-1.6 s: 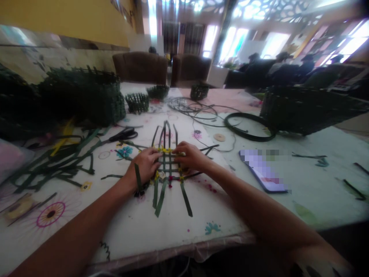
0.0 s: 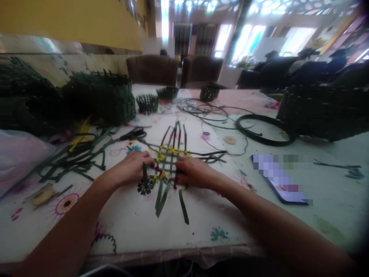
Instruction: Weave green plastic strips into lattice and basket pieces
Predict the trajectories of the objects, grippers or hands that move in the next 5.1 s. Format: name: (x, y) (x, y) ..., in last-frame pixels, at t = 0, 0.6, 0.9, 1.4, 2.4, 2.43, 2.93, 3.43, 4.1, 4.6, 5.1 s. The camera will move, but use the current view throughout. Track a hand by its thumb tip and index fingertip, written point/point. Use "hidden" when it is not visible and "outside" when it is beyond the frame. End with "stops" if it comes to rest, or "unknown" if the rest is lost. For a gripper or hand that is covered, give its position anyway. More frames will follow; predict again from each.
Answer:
flat green strip lattice with yellow clips: (168, 165) (168, 164) (168, 164) (161, 159) stops
left hand: (148, 175)/(154, 168) (146, 174)/(158, 160) (147, 174)/(158, 162) (140, 157)/(148, 156) (123, 139)/(117, 127) (116, 138)/(108, 126) (109, 149)/(112, 147) (103, 144)/(105, 142) (123, 140)/(125, 135) (120, 124)/(128, 124) (100, 126)/(108, 127)
right hand: (179, 178)/(180, 175) (178, 178)/(181, 174) (178, 178)/(181, 174) (200, 135)/(202, 141) (203, 187)/(174, 187) (203, 186)/(175, 186) (198, 181)/(175, 181) (195, 184)/(176, 182) (181, 179)/(167, 177) (184, 171)/(171, 173) (182, 171)/(171, 174)

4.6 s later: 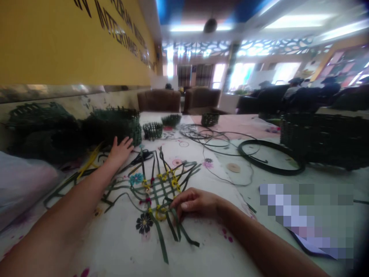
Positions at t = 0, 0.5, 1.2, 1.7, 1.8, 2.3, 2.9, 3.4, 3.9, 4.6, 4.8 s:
small open-weave green basket: (152, 131) (152, 131) (153, 130) (152, 129) (151, 129) (153, 128) (132, 132) (140, 150) (149, 157) (148, 155) (146, 157)
left hand: (127, 151)/(134, 150) (109, 153)/(116, 153) (148, 137)/(150, 128) unknown
right hand: (184, 207)/(171, 208) (182, 206)/(171, 208) (184, 202)/(172, 206) (184, 202)/(172, 205) (183, 203)/(172, 205) (183, 202)/(171, 203) (182, 180)/(180, 181) (175, 149)/(175, 142) (179, 157)/(179, 162) (177, 165)/(177, 168) (162, 181)/(164, 182)

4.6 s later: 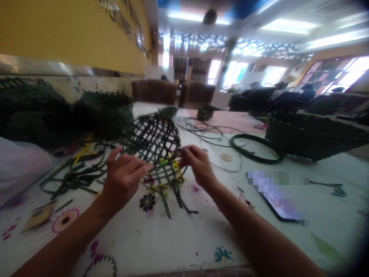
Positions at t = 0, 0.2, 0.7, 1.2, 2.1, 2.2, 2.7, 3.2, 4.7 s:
left hand: (143, 167)/(153, 167) (147, 166)/(149, 165) (147, 166)/(148, 164) (145, 164)/(144, 161) (150, 168)/(149, 167) (147, 166)/(146, 165) (147, 166)/(147, 165) (148, 166)/(147, 165) (152, 169)/(150, 171)
right hand: (182, 149)/(181, 152) (168, 163)/(168, 164) (171, 164)/(174, 166) (178, 162)/(178, 166) (178, 160)/(178, 164) (175, 158)/(175, 162) (169, 166)/(173, 169) (172, 163)/(170, 159) (176, 164)/(174, 173)

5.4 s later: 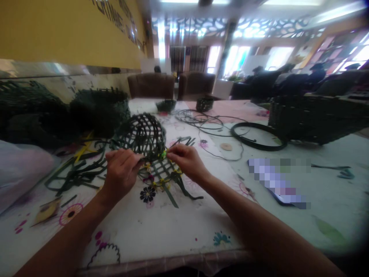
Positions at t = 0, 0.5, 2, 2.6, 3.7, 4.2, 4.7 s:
right hand: (168, 155)/(167, 157) (171, 159)/(163, 164) (171, 157)/(170, 164) stops

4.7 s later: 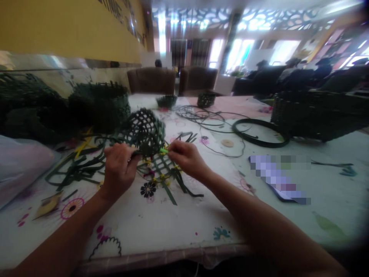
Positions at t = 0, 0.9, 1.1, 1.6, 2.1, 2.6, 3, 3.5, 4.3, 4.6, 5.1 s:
small open-weave green basket: (142, 132) (142, 132) (142, 132) (149, 136) (143, 138) (140, 134) (143, 134) (146, 134) (144, 134) stops
left hand: (143, 155)/(140, 157) (143, 155)/(141, 157) (144, 156)/(142, 158) (149, 160)/(148, 163) (142, 154)/(140, 158) (143, 155)/(140, 159) (145, 158)/(144, 160) stops
right hand: (170, 155)/(171, 158) (167, 155)/(166, 151) (174, 154)/(166, 157) (171, 157)/(173, 162) (168, 158)/(172, 166) (172, 150)/(173, 157) (168, 154)/(168, 154) (169, 154)/(168, 158) (167, 160)/(167, 159) (169, 155)/(167, 156) (173, 152)/(176, 156)

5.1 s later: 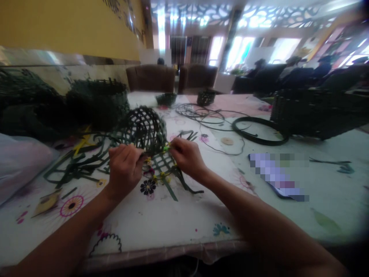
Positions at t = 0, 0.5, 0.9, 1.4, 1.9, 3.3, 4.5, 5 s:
small open-weave green basket: (142, 131) (142, 131) (140, 131) (142, 134) (143, 134) (145, 139) (144, 133) (147, 135)
right hand: (173, 149)/(176, 154) (168, 152)/(170, 155) (169, 151)/(164, 151) (168, 152)/(169, 159) (166, 149)/(176, 158) (170, 152)/(169, 159) (166, 151)/(171, 157) (168, 153)/(170, 155)

